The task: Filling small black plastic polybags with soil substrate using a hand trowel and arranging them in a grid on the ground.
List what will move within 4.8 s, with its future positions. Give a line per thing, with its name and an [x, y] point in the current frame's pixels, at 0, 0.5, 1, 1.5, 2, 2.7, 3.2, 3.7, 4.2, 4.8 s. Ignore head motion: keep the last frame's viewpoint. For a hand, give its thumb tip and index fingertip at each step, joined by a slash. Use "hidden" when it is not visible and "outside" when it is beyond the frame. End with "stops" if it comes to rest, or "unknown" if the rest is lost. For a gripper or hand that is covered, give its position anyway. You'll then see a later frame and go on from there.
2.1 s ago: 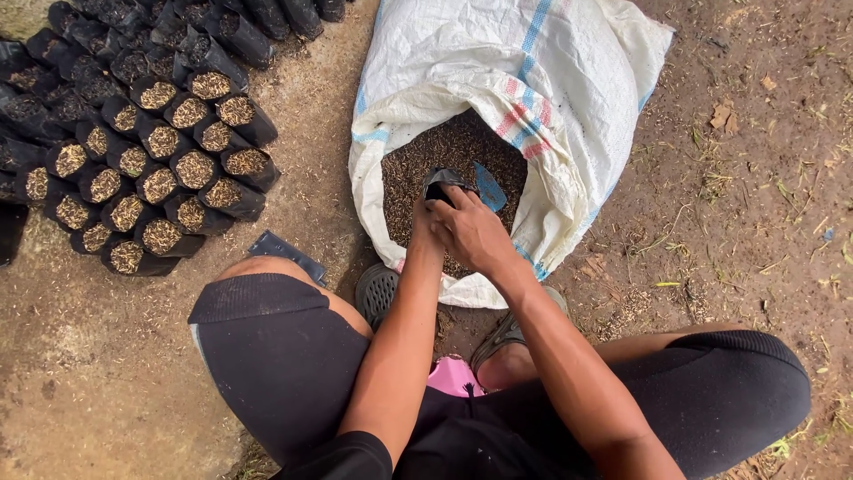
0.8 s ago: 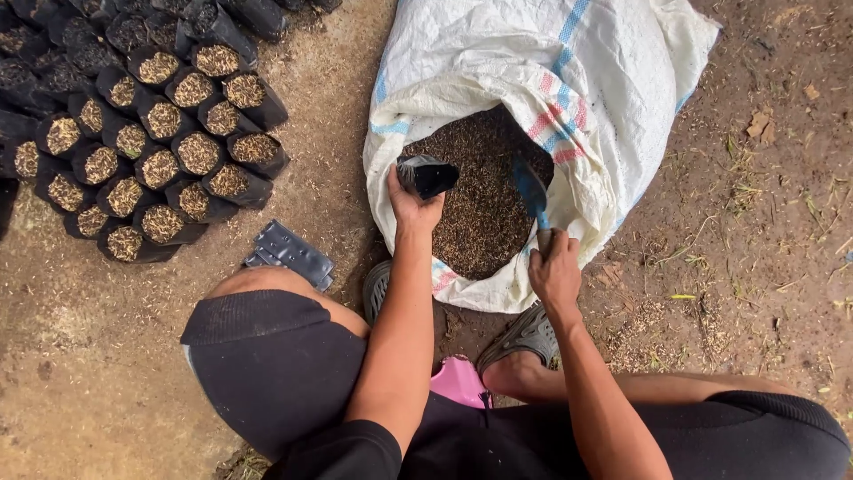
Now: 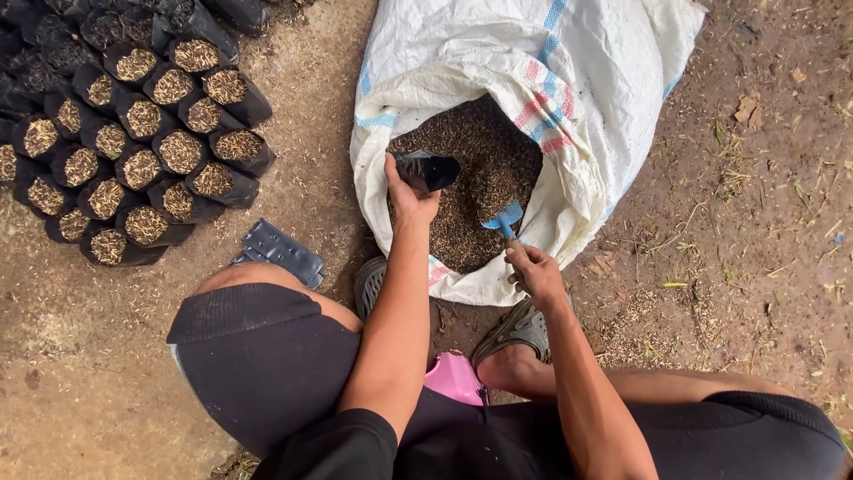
small black plastic polybag: [426, 172] [448, 167] [465, 173] [466, 173] [455, 182] [458, 200] [467, 223] [459, 218] [483, 185] [501, 178]
blue hand trowel with wooden handle: [505, 223] [542, 226] [527, 216] [528, 213] [548, 214] [505, 222] stops
left hand: [387, 150]/[408, 158] [415, 135]/[436, 148] [433, 146]/[450, 157] [435, 146]/[450, 158] [438, 180]/[454, 175] [455, 193]/[422, 202] [455, 224]/[449, 201] [449, 216]/[440, 187] [434, 182]/[437, 186] [429, 177]/[440, 185]
right hand: [509, 248]/[513, 249] [575, 255]/[581, 248] [557, 245]/[568, 236] [556, 244]/[570, 236] [556, 242]/[567, 244] [477, 202]/[480, 191] [484, 222]/[486, 203] [460, 237]/[462, 230] [492, 190]/[494, 187] [511, 173]/[517, 173]

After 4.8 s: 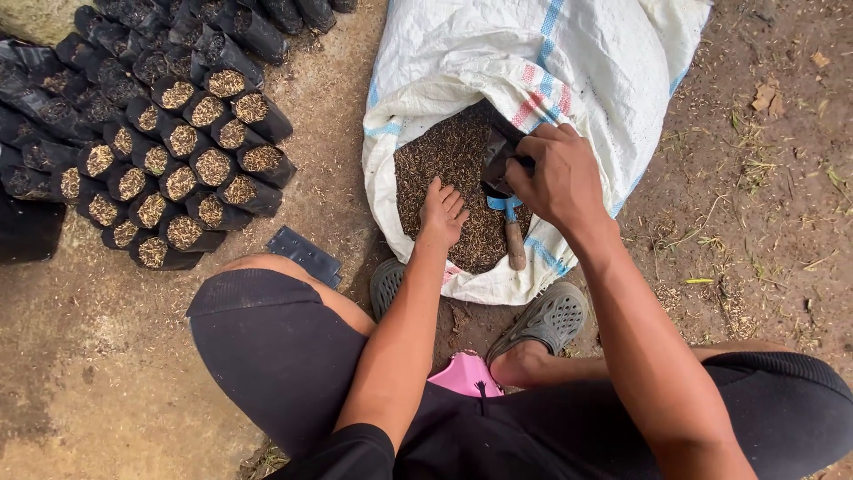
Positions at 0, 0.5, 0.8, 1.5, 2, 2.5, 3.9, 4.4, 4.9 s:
small black plastic polybag: [501, 169] [486, 170] [484, 172] [492, 166] [501, 153] [487, 150] [475, 176] [457, 197] [426, 189]
blue hand trowel with wooden handle: [509, 213] [509, 213] [509, 213] [509, 213] [509, 213] [509, 213] [509, 213] [509, 213] [523, 195]
left hand: [439, 177]/[452, 186] [453, 152]/[484, 158] [463, 155]/[478, 154] [470, 157]/[488, 157] [459, 150]/[487, 139] [450, 156]/[472, 154] [456, 171]/[472, 178] [433, 180]/[452, 175] [405, 184]/[419, 184]
right hand: [511, 164]/[517, 164] [496, 167]/[508, 173] [500, 163]/[503, 169] [498, 175]/[523, 193] [493, 160]/[520, 178] [480, 161]/[503, 171] [467, 202]/[498, 210] [478, 143]/[478, 146] [524, 224]/[536, 215]

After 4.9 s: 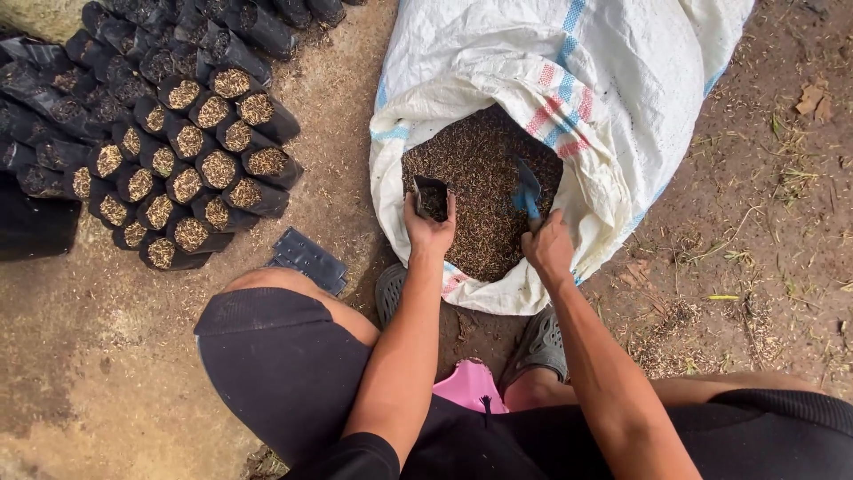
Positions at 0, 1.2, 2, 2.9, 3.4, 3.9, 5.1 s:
small black plastic polybag: [431, 199] [425, 190] [418, 190] [402, 188] [404, 195] [396, 181] [396, 198]
blue hand trowel with wooden handle: [532, 207] [558, 234] [514, 223] [461, 224] [545, 154] hidden hidden
white woven sack of soil: [537, 135] [537, 135] [537, 135] [537, 135] [534, 126] [542, 92] [542, 136]
left hand: [409, 194]/[424, 193] [407, 191]/[425, 185] [402, 191]/[418, 182] [379, 183]/[392, 179] [381, 173]/[399, 157] [371, 164]/[391, 148] [373, 178]/[396, 163]
right hand: [532, 238]/[545, 228] [540, 261]/[551, 254] [502, 256]/[513, 248] [458, 258]/[467, 248] [539, 156]/[551, 157] [547, 165]/[557, 163] [565, 212]/[579, 205]

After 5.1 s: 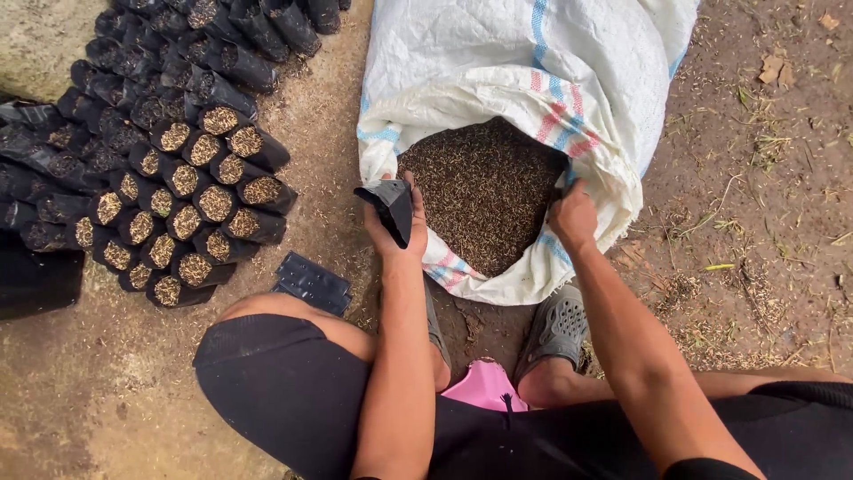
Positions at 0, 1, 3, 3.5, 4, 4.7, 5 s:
small black plastic polybag: [389, 209] [410, 208] [421, 151] [429, 32] [423, 108] [437, 160] [429, 197]
blue hand trowel with wooden handle: hidden [493, 197] [493, 197] [493, 197] [493, 197] [525, 145] [522, 172]
white woven sack of soil: [520, 133] [524, 137] [537, 118] [537, 118] [527, 107] [514, 121] [514, 121]
left hand: [365, 192]/[385, 175] [390, 189]/[400, 175] [410, 154]/[429, 150] [416, 10]/[444, 16] [414, 91]/[431, 92] [422, 157]/[442, 158] [405, 193]/[430, 194]
right hand: [552, 204]/[565, 197] [608, 224]/[607, 217] [474, 426]/[471, 400] [749, 149]/[716, 130] [536, 84]/[538, 53] [533, 160]/[539, 167] [516, 210]/[535, 205]

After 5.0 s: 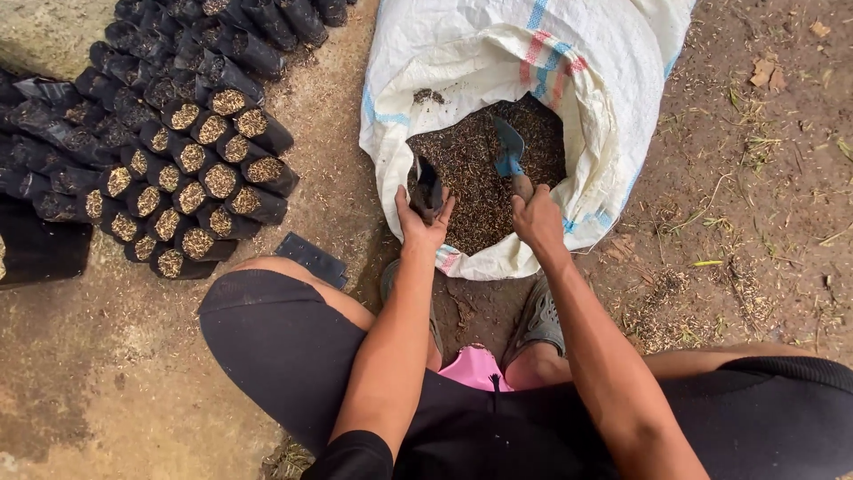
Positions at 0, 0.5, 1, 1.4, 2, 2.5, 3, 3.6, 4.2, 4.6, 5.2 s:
small black plastic polybag: [425, 188] [436, 188] [434, 159] [432, 170] [438, 168] [440, 175] [448, 175] [449, 167] [473, 169] stops
blue hand trowel with wooden handle: [514, 165] [532, 176] [520, 182] [560, 186] [531, 188] [525, 219] [530, 199] [558, 182] [562, 182] [564, 171] [556, 167]
left hand: [402, 184]/[427, 186] [406, 176]/[430, 180] [417, 169]/[438, 173] [400, 167]/[419, 172] [414, 165]/[433, 165] [401, 167]/[425, 163] [414, 165]/[433, 163] [408, 157]/[427, 160] [431, 149]/[453, 150] stops
right hand: [508, 202]/[527, 198] [538, 218]/[547, 192] [520, 233]/[527, 203] [559, 230]/[571, 208] [529, 215]/[541, 196] [516, 255]/[532, 236] [533, 228]/[533, 229] [587, 206]/[596, 210] [610, 199]/[612, 202] [614, 180]/[628, 182] [605, 173]/[620, 177]

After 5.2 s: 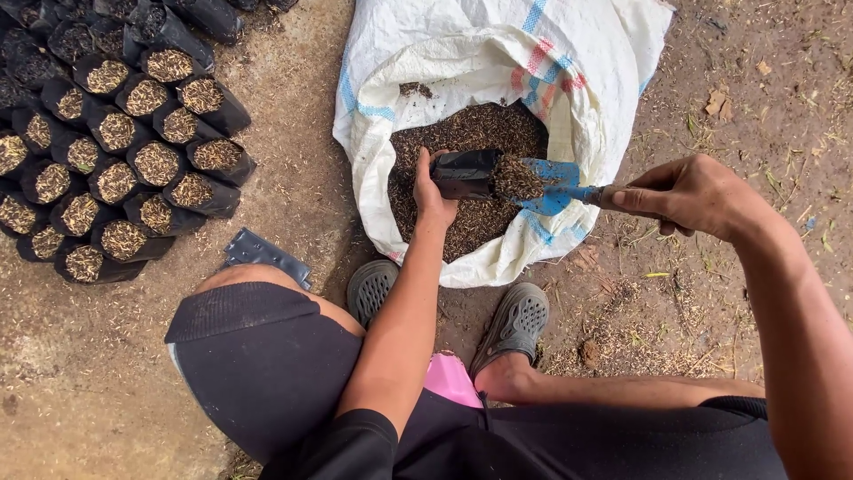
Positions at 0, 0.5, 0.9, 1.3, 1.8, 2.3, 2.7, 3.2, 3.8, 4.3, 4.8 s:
small black plastic polybag: [464, 175] [465, 174] [449, 167] [450, 177] [423, 166] [455, 167] [466, 176] [469, 176] [466, 176] [462, 179] [458, 178]
blue hand trowel with wooden handle: [568, 189] [563, 188] [584, 172] [510, 203] [522, 213] [588, 196] [575, 199] [572, 195] [557, 190] [589, 177] [510, 171]
left hand: [423, 149]/[445, 152] [423, 150]/[445, 154] [419, 164]/[442, 163] [408, 163]/[435, 168] [389, 160]/[405, 164] [414, 152]/[433, 152] [427, 153]/[453, 154] [430, 153]/[455, 153] [428, 153]/[453, 153] [424, 158]/[448, 158] [429, 158]/[460, 168]
right hand: [617, 200]/[625, 203] [612, 204]/[618, 203] [636, 206]/[635, 200] [517, 228]/[527, 219] [542, 233]/[547, 233] [639, 218]/[627, 219] [625, 218]/[619, 219] [617, 212]/[616, 210] [609, 208]/[611, 202] [629, 213]/[645, 180] [514, 156]/[526, 125]

